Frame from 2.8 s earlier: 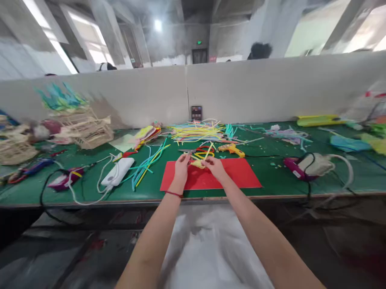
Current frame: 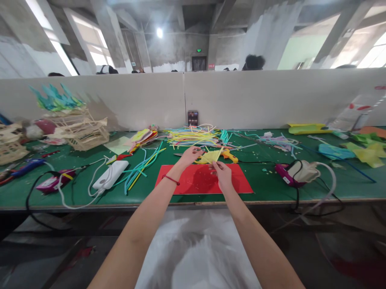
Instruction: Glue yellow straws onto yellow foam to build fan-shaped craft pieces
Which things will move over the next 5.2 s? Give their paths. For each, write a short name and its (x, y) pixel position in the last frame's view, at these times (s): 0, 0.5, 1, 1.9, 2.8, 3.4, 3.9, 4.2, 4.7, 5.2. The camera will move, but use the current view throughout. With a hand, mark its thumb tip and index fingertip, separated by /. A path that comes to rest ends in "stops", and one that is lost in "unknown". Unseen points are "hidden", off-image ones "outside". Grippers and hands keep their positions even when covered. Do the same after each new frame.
yellow fan-shaped foam piece: (210, 157) (202, 155) (200, 156) (197, 157) stops
bent yellow straw: (216, 161) (207, 157) (205, 160) (204, 160) (205, 159) hidden hidden hidden hidden hidden
left hand: (204, 152)/(201, 151) (197, 158)/(197, 157) (196, 159)/(196, 156) (197, 160)/(194, 158) (197, 160)/(195, 159) (201, 163)/(198, 160) stops
right hand: (213, 161)/(212, 163) (203, 160)/(203, 162) (202, 161)/(202, 162) (201, 162)/(202, 162) (205, 162)/(205, 161) (208, 159)/(207, 161) stops

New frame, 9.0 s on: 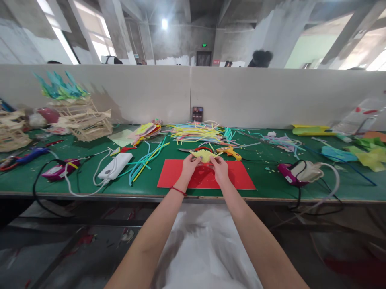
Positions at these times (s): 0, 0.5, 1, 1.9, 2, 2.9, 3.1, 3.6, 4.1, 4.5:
yellow fan-shaped foam piece: (204, 156) (203, 156) (200, 161) (199, 168) (201, 167) (197, 164) (197, 155) stops
bent yellow straw: (213, 157) (213, 158) (209, 161) (203, 168) stops
orange hot glue gun: (230, 152) (230, 152) (230, 152) (228, 151) (229, 151) (230, 143) (230, 148) (227, 150) (232, 135) (205, 136)
left hand: (203, 157)/(200, 154) (197, 153)/(195, 155) (194, 158)/(193, 153) (193, 170)/(192, 170) (193, 169)/(193, 169) (192, 168)/(192, 166) (197, 161)/(194, 159) (200, 157)/(199, 155) stops
right hand: (210, 156)/(212, 158) (209, 156)/(212, 160) (204, 160)/(207, 162) (233, 154)/(235, 154) (232, 154)/(235, 156) (226, 148)/(232, 148) (225, 154)/(232, 153) (222, 159)/(230, 151) (225, 143)/(234, 136) (202, 146)/(209, 135)

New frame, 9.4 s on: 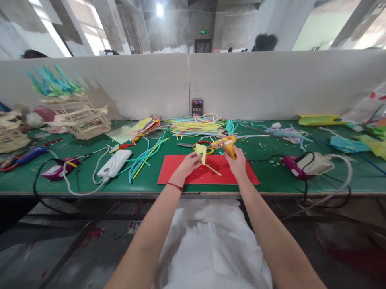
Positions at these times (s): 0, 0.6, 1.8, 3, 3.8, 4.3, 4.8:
yellow fan-shaped foam piece: (201, 151) (203, 152) (205, 155) (208, 157) (208, 158) (208, 157) (199, 149)
orange hot glue gun: (226, 144) (227, 143) (226, 143) (226, 144) (226, 144) (231, 145) (232, 153)
left hand: (204, 155)/(203, 153) (205, 156)/(204, 153) (207, 159)/(206, 156) (209, 162)/(209, 161) (209, 164)/(209, 162) (208, 162)/(208, 160) (200, 152)/(200, 151)
right hand: (225, 153)/(229, 145) (225, 152)/(229, 144) (225, 153)/(228, 145) (225, 153)/(228, 145) (225, 152)/(228, 144) (227, 153)/(235, 147) (221, 161)/(213, 161)

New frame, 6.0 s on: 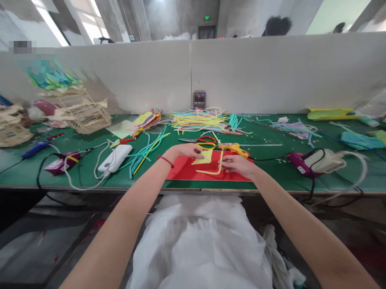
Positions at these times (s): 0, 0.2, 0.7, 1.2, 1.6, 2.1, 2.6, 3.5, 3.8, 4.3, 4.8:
bent yellow straw: (218, 173) (220, 172) (213, 168) (211, 167) (210, 165) (211, 165) hidden hidden hidden hidden hidden
left hand: (204, 160)/(198, 159) (204, 161)/(200, 162) (203, 167)/(205, 166) (201, 168)/(202, 166) (204, 167)/(204, 162) (203, 166)/(204, 163) (203, 165)/(204, 163) (201, 162)/(203, 161) (185, 154)/(188, 153) (189, 161)/(192, 159) (195, 164)/(196, 154)
right hand: (219, 164)/(219, 163) (221, 164)/(223, 162) (216, 161)/(219, 158) (213, 160)/(216, 156) (212, 159)/(216, 156) (213, 159)/(213, 154) (214, 158)/(213, 157) (214, 157)/(214, 159) (213, 158)/(212, 158) (210, 164)/(208, 166) (215, 160)/(209, 154)

